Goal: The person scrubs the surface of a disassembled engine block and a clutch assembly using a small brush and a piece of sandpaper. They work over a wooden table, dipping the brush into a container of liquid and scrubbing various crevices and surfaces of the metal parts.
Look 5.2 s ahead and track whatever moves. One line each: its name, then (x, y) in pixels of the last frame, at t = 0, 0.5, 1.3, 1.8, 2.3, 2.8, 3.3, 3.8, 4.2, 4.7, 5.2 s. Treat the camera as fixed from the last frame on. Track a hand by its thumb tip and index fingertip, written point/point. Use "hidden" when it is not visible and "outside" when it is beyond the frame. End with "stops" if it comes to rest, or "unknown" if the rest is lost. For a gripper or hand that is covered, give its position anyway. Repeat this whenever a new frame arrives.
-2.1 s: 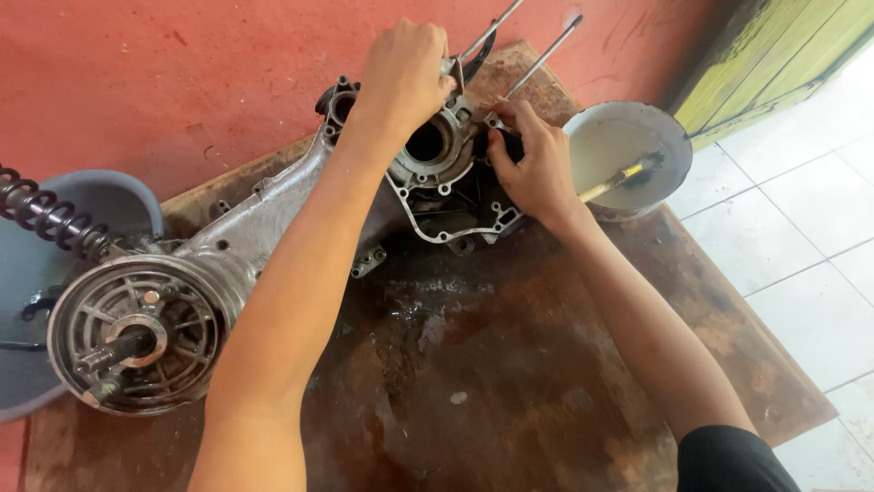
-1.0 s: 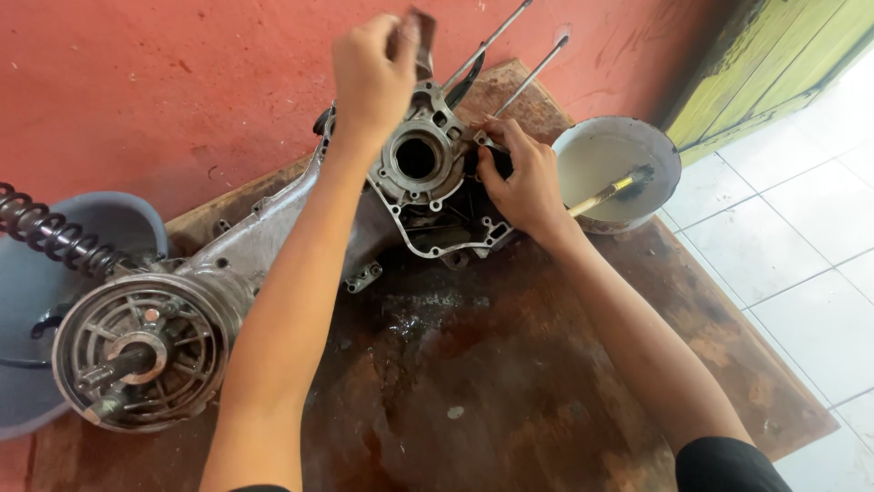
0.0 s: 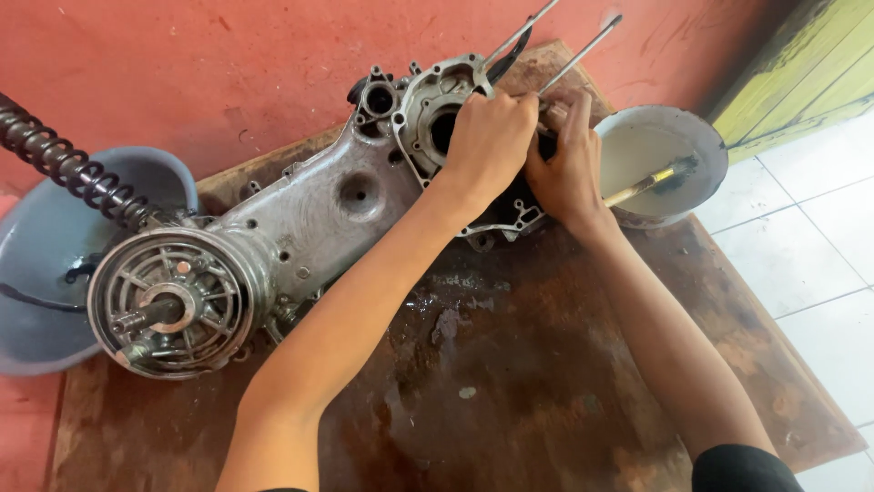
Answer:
piece of brown sandpaper: (498, 89) (462, 65) (402, 91) (364, 108) (423, 112) (441, 110) (448, 81) (432, 104) hidden hidden hidden
left hand: (518, 114)/(519, 110) (450, 65)/(456, 48) (403, 91)/(409, 86) (361, 119)/(351, 126) (409, 99)/(389, 128) (409, 84)/(406, 88) (445, 42)/(430, 47) (404, 99)/(409, 91) (410, 122)/(410, 121) (403, 126)/(405, 128) (423, 98)/(411, 102)
right hand: (529, 128)/(556, 91) (528, 129)/(554, 93) (530, 128)/(548, 101) (531, 131)/(546, 102) (529, 130)/(544, 103) (529, 127)/(544, 101) (533, 129)/(545, 103) (531, 130)/(545, 103) (536, 132)/(549, 108) stops

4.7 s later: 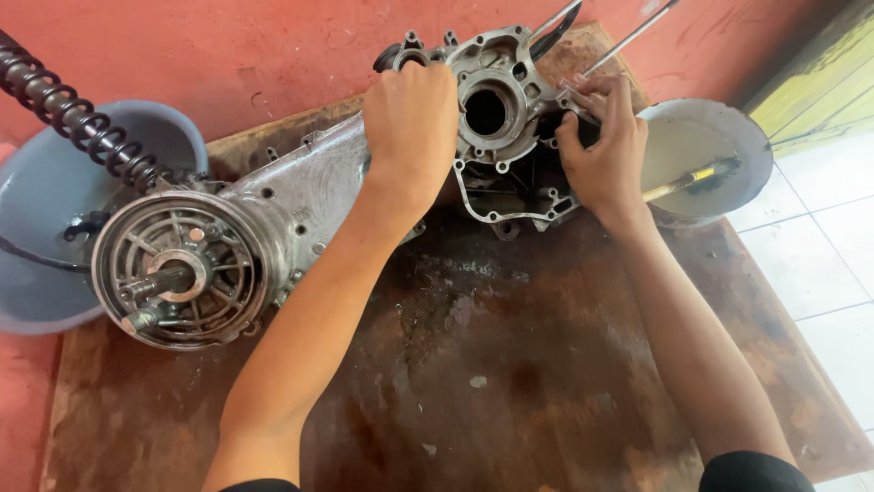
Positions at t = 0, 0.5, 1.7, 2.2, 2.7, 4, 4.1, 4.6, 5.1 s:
piece of brown sandpaper: hidden hidden hidden (461, 129) (448, 85) (456, 65) (471, 47) (469, 53) (451, 50)
left hand: (427, 99)/(429, 101) (451, 69)/(438, 73) (438, 80)/(431, 82) (439, 116)/(432, 106) (432, 45)/(414, 8) (448, 62)/(436, 56) (477, 41)/(479, 23) (465, 44)/(456, 48) (452, 54)/(451, 34)

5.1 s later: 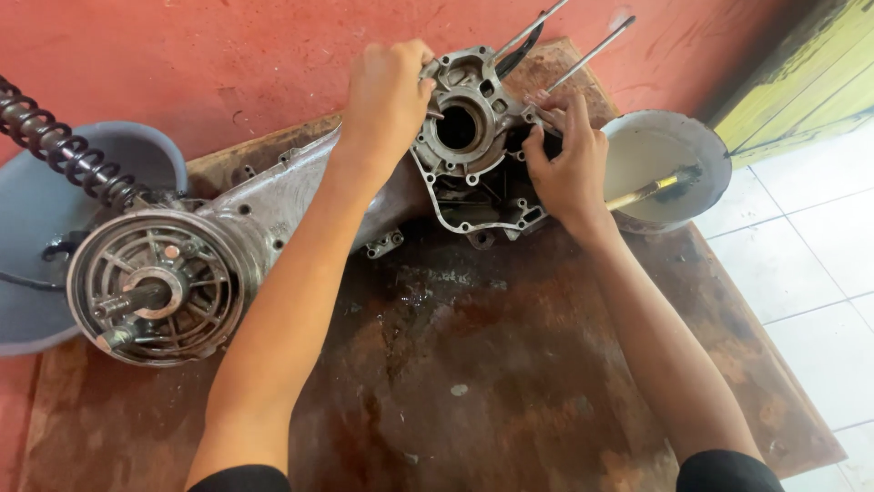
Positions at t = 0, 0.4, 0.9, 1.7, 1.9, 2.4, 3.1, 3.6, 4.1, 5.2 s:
piece of brown sandpaper: (430, 74) (456, 69) (441, 93) (411, 136) (400, 92) (430, 153) (472, 229) (494, 217) (499, 219) hidden
left hand: (431, 78)/(429, 59) (462, 67)/(467, 32) (406, 120)/(402, 110) (417, 141)/(404, 118) (397, 87)/(398, 59) (420, 152)/(435, 149) (457, 222)/(471, 211) (482, 235)/(495, 209) (488, 240)/(499, 212) (482, 232)/(479, 237)

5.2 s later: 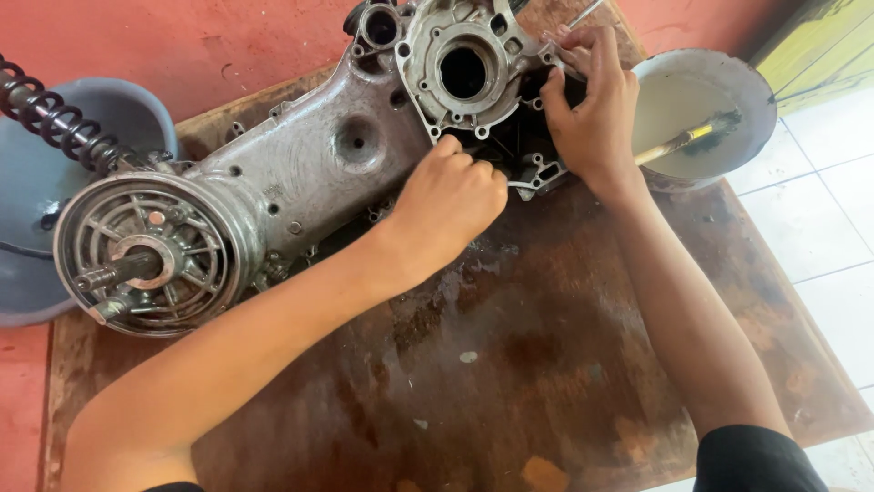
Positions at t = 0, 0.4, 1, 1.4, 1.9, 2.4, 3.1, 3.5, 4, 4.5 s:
piece of brown sandpaper: hidden hidden (488, 203) (495, 194) (504, 183) (516, 184) hidden hidden hidden (497, 196)
yellow-handled brush with red tip: (680, 141) (680, 141) (680, 141) (680, 141) (680, 141) (680, 141) (680, 141) (707, 109) (693, 136) (689, 133)
right hand: (557, 69)/(569, 42) (561, 69)/(573, 45) (562, 69)/(574, 43) (560, 70)/(572, 43) (566, 72)/(576, 47) (567, 73)/(575, 51) (642, 198)/(654, 142) (715, 85)/(716, 83) (696, 124)/(701, 127) (691, 135)/(696, 126)

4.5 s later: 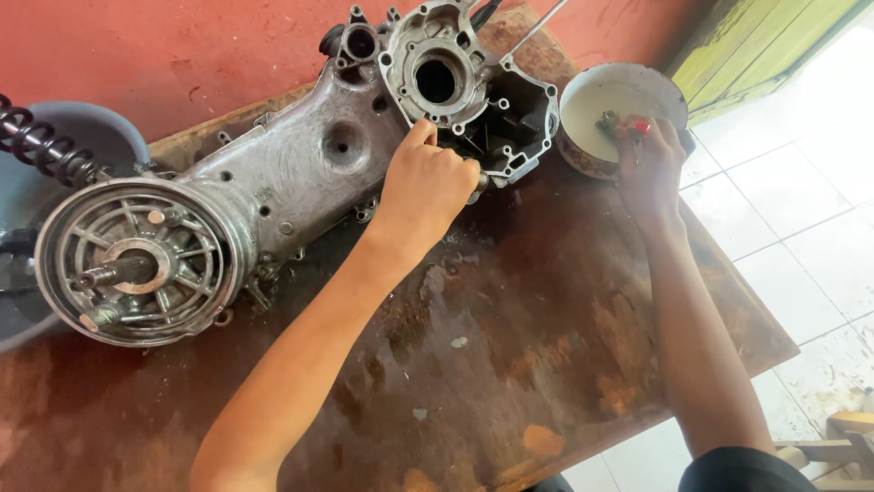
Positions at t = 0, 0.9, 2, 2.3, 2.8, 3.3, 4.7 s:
piece of brown sandpaper: (478, 184) (456, 120) (554, 175) (632, 123) (614, 104) (631, 83) (648, 72)
left hand: (455, 171)/(450, 190) (439, 108)/(467, 104) (542, 154)/(559, 129) (545, 209)/(524, 145) (318, 373)/(301, 339) (282, 367)/(263, 351) (288, 368)/(272, 352)
right hand: (624, 130)/(626, 123) (631, 127)/(634, 118) (594, 199)/(588, 132) (630, 120)/(630, 105) (624, 107)/(603, 98) (612, 101)/(623, 89) (645, 86)/(644, 70)

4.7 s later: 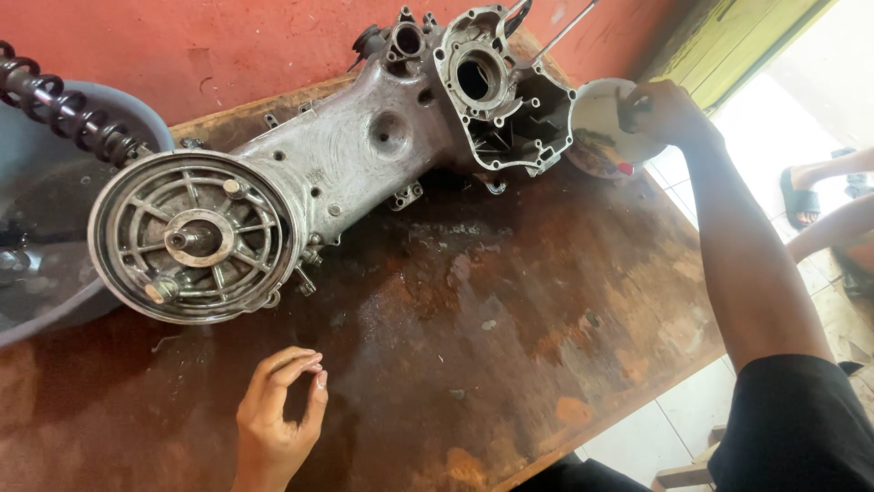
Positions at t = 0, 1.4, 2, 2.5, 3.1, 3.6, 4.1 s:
piece of brown sandpaper: (631, 107) (560, 94) (564, 93) (563, 82) (575, 79) (569, 86) (587, 90)
left hand: (322, 373)/(311, 355) (321, 374)/(316, 364) (175, 337)/(149, 336) (63, 208)/(92, 150) (142, 184)/(153, 159) (159, 186)/(147, 161) (179, 189)/(159, 166)
right hand: (629, 118)/(627, 105) (563, 83)/(555, 67) (564, 111)/(558, 82) (559, 112)/(550, 79) (574, 103)/(564, 64) (572, 88)/(568, 80) (589, 80)/(589, 78)

